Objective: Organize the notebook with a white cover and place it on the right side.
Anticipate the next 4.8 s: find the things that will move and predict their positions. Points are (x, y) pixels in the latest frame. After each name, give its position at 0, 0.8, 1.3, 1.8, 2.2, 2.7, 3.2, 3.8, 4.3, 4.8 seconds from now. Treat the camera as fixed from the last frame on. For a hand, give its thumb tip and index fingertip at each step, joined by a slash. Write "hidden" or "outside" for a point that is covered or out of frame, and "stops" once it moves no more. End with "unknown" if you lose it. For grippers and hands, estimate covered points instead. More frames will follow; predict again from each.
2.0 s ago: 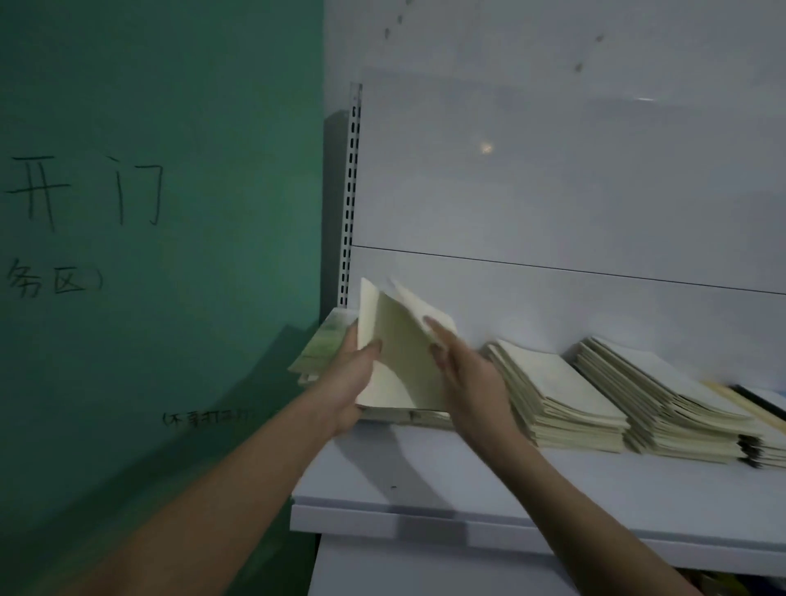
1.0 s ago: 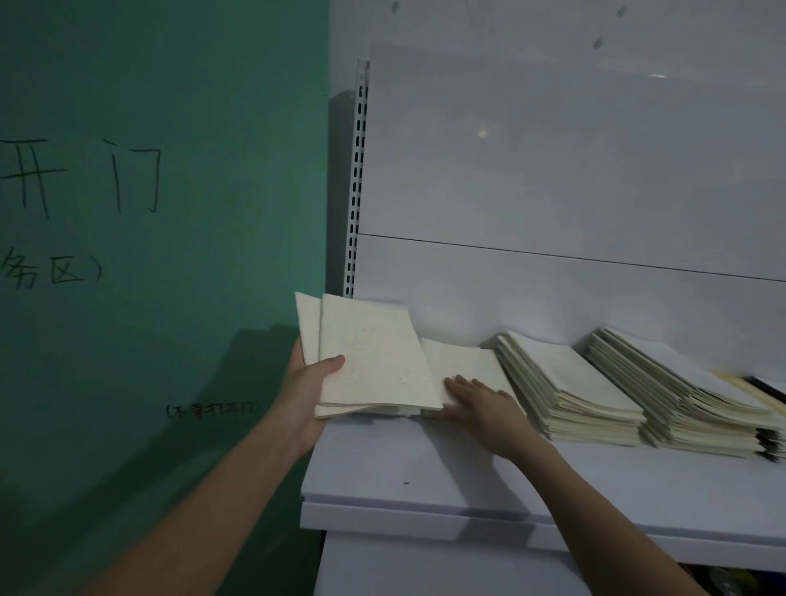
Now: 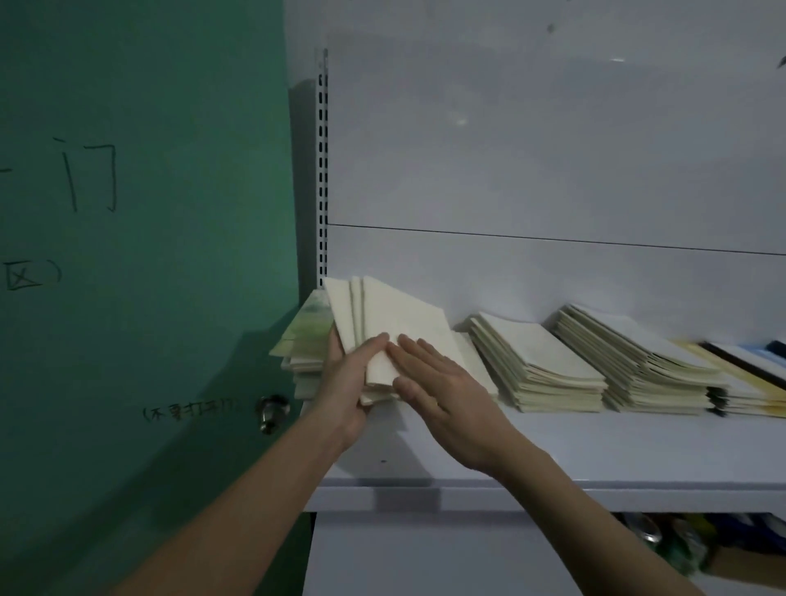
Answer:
cream-white notebook: (343, 317) (502, 313) hidden hidden hidden hidden hidden hidden hidden hidden
cream-white notebook: (405, 329) (542, 329) (534, 337) (540, 340) stops
cream-white notebook: hidden (454, 353) (454, 353) (454, 353) (445, 355) (421, 335) (348, 328) (374, 363) (295, 301) (298, 307)
cream-white notebook: hidden hidden hidden hidden (478, 350) (478, 350) (478, 350) (410, 347) (362, 331) (364, 341)
cream-white notebook: hidden hidden hidden hidden hidden hidden hidden (458, 358) (458, 358) (449, 343)
left hand: (384, 332)/(368, 311) (522, 340)/(509, 327) (515, 321)/(490, 315) (405, 399)/(400, 402) (424, 355)/(433, 372) (410, 341)/(409, 316) (330, 327)/(327, 300) (374, 312)/(376, 325) (330, 327)/(326, 308) (333, 335)/(329, 314)
right hand: (397, 379)/(388, 336) (582, 343)/(578, 324) (565, 328)/(566, 321) (424, 392)/(431, 362) (453, 360)/(440, 347) (449, 375)/(431, 349) (426, 396)/(427, 369) (415, 359)/(400, 333) (420, 384)/(430, 365) (466, 335)/(464, 362)

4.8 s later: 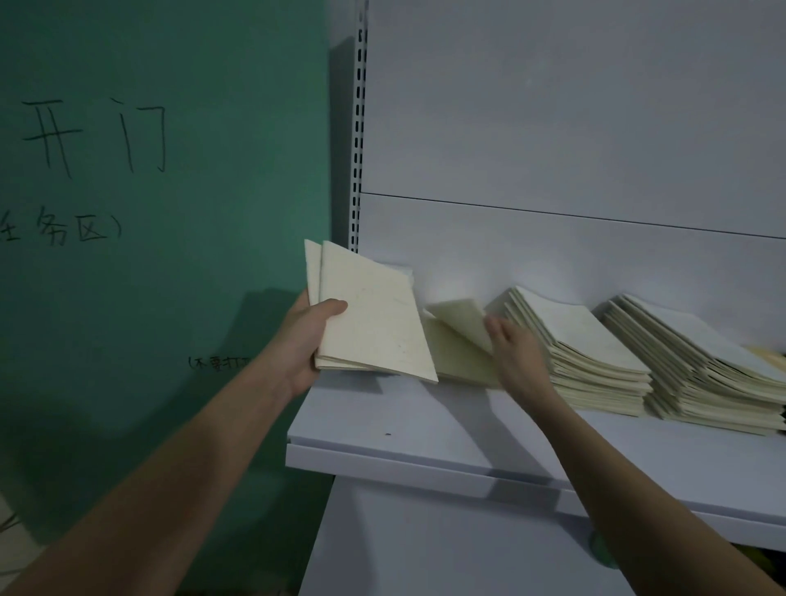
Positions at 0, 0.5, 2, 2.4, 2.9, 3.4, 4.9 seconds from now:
cream-white notebook: (314, 273) (396, 273) hidden hidden hidden hidden hidden
cream-white notebook: (373, 312) (424, 275) hidden hidden hidden hidden hidden
cream-white notebook: (467, 323) (473, 302) (581, 320) stops
cream-white notebook: (457, 360) (457, 360) (457, 360) (457, 360) (452, 335) (448, 319) (357, 266)
left hand: (347, 304)/(346, 283) (431, 270)/(432, 272) (517, 296)/(506, 285) (425, 370)/(427, 381) (429, 323)/(450, 346) (421, 320)/(425, 292) (385, 292)/(383, 268)
right hand: (490, 317)/(485, 345) (468, 340)/(454, 319) (589, 276)/(574, 262) (440, 380)/(450, 346) (471, 343)/(457, 336) (506, 349)/(498, 340) (478, 319)/(470, 311)

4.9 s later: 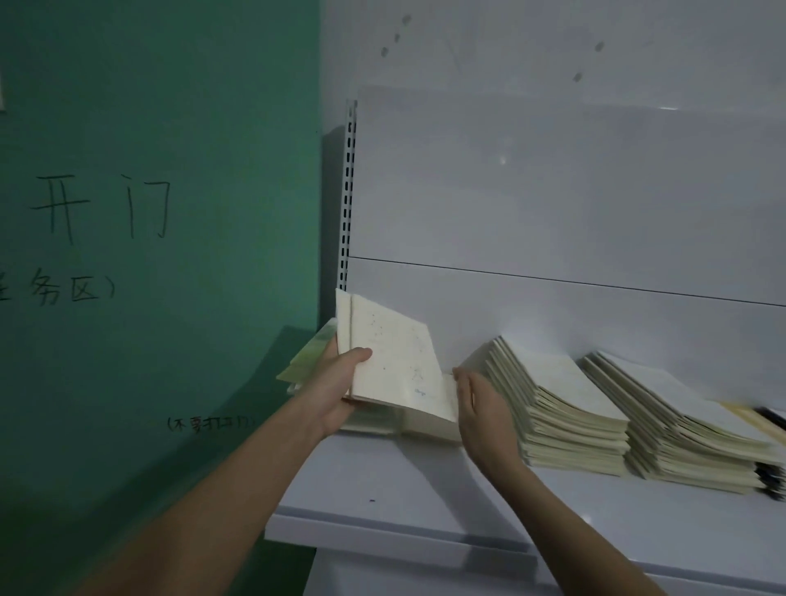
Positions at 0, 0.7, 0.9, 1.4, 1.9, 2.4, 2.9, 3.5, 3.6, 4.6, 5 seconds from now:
cream-white notebook: (344, 326) (329, 325) (350, 330) (382, 315) hidden hidden hidden hidden hidden hidden hidden
speckled cream-white notebook: (395, 359) (367, 367) (381, 374) (399, 317) hidden hidden hidden hidden hidden hidden hidden
cream-white notebook: (442, 412) (458, 371) (432, 357) (448, 339) (559, 346) (558, 368) (565, 372) stops
speckled cream-white notebook: hidden (455, 420) (455, 420) (455, 420) (455, 420) (455, 420) (455, 420) (432, 402) (423, 421) (386, 365) (387, 347)
speckled cream-white notebook: hidden hidden hidden hidden hidden hidden hidden (460, 402) (460, 402) (459, 377) (408, 384)
left hand: (370, 354)/(368, 330) (341, 352)/(342, 329) (359, 354)/(361, 331) (421, 344)/(412, 324) (535, 337)/(527, 341) (527, 346)/(531, 352) (418, 443)/(428, 436) (433, 380)/(455, 409) (442, 405)/(451, 415) (368, 364)/(373, 336) (399, 359)/(415, 383)
right hand: (459, 378)/(452, 370) (487, 365)/(470, 400) (460, 354)/(440, 378) (474, 358)/(480, 337) (579, 364)/(579, 357) (575, 366)/(584, 365) (422, 431)/(432, 402) (441, 413)/(420, 415) (424, 429)/(411, 415) (478, 360)/(460, 379) (407, 401)/(386, 392)

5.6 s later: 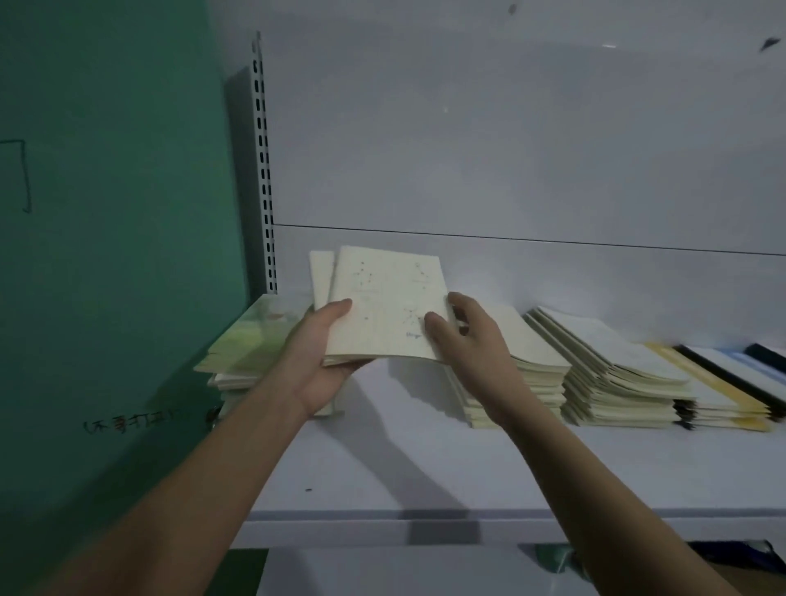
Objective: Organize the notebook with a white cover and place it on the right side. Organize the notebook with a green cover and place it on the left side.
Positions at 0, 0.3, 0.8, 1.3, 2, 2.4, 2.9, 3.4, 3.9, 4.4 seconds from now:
speckled cream-white notebook: (323, 280) (417, 263) hidden hidden hidden hidden hidden hidden hidden hidden
speckled cream-white notebook: (388, 305) (475, 291) (500, 326) stops
green notebook with house picture: (255, 335) (255, 335) (255, 335) (255, 335) (255, 335) (242, 330) (186, 320) (169, 339) (194, 335) (165, 335)
green notebook with house picture: hidden hidden hidden hidden hidden hidden (249, 334) (249, 334) (285, 296) (201, 350)
left hand: (354, 307)/(358, 300) (453, 290)/(446, 280) (479, 320)/(482, 312) (410, 273)/(394, 268) (193, 345)/(200, 349) (195, 306)/(223, 332) (142, 345)/(163, 318) (130, 359)/(136, 312) (152, 357)/(160, 315) (201, 350)/(221, 350)
right hand: (432, 315)/(434, 306) (508, 310)/(509, 291) (533, 344)/(526, 350) (461, 269)/(447, 266) (212, 374)/(255, 332) (222, 317)/(229, 322) (258, 328)/(268, 313) (255, 365)/(264, 360) (319, 293)/(307, 322) (196, 391)/(200, 374)

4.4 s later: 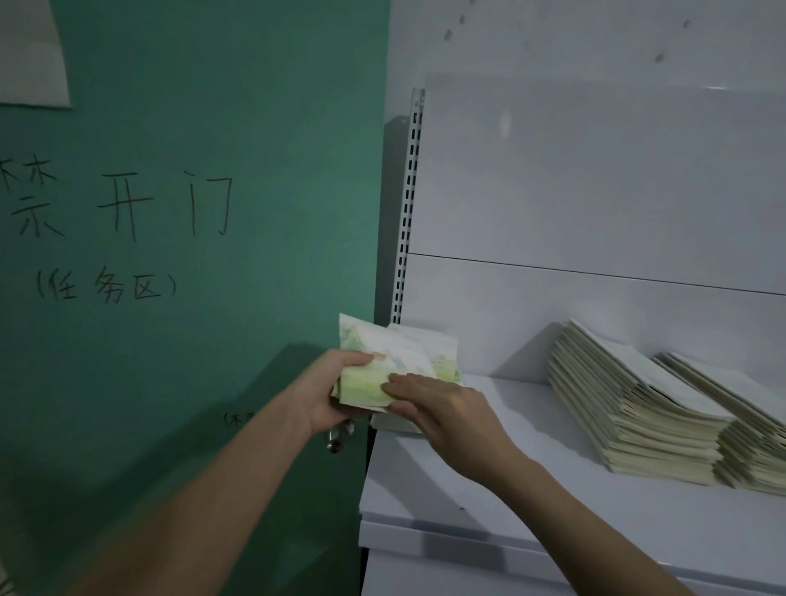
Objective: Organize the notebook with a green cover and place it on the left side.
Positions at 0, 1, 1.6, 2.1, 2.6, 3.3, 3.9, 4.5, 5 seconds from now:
green notebook with house picture: (328, 346) (281, 340) (332, 341) hidden hidden hidden hidden hidden hidden
green notebook with house picture: (383, 364) (333, 368) (340, 347) hidden hidden hidden hidden hidden hidden
green notebook with house picture: (432, 350) (384, 331) (390, 378) (543, 445) (547, 442) (532, 413) (524, 413) stops
green notebook with house picture: hidden hidden hidden (404, 362) (404, 362) (404, 362) (404, 362) (400, 358) (327, 375)
left hand: (376, 363)/(386, 365) (314, 358)/(311, 343) (366, 380)/(354, 353) (510, 449)/(510, 439) (515, 473)/(495, 438) (513, 452)/(508, 422) (360, 373)/(354, 362) (344, 352)/(360, 372) (309, 367)/(306, 339)
right hand: (394, 401)/(383, 386) (409, 330)/(391, 350) (434, 382)/(453, 361) (593, 478)/(570, 460) (567, 478)/(580, 439) (558, 458)/(559, 427) (414, 384)/(421, 363) (402, 375)/(392, 346) (373, 392)/(392, 351)

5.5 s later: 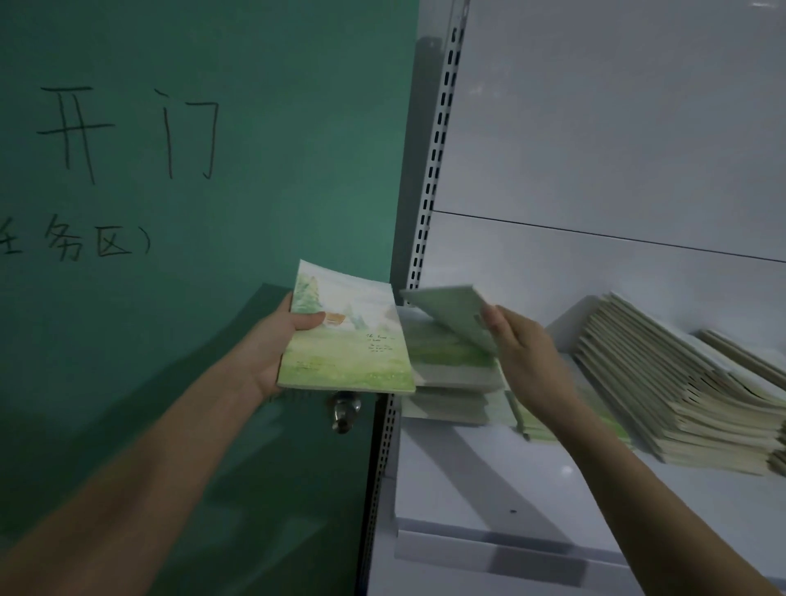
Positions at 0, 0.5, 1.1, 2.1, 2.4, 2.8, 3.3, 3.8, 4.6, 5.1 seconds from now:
green notebook with house picture: (348, 332) (360, 318) (277, 296) (344, 303) (427, 306) (519, 341) hidden hidden hidden hidden
green notebook with meadow picture: (452, 313) (415, 327) (347, 310) (367, 301) hidden hidden hidden hidden hidden hidden
green notebook with meadow picture: (445, 354) (445, 354) (445, 354) (423, 327) (506, 342) (604, 369) (581, 387) (576, 392) stops
left hand: (328, 322)/(329, 294) (401, 310)/(389, 301) (312, 311)/(310, 292) (398, 326)/(381, 305) (476, 335)/(471, 333) (581, 410)/(574, 386) (563, 444)/(554, 398) (547, 449)/(553, 387) (483, 344)/(470, 318) (381, 355)/(377, 356)
right hand: (486, 302)/(471, 334) (402, 366)/(397, 326) (431, 380)/(429, 344) (453, 345)/(451, 309) (555, 379)/(534, 360) (638, 394)/(646, 369) (618, 409)/(619, 399) (602, 419)/(603, 394) (570, 352)/(553, 335) (411, 387)/(425, 340)

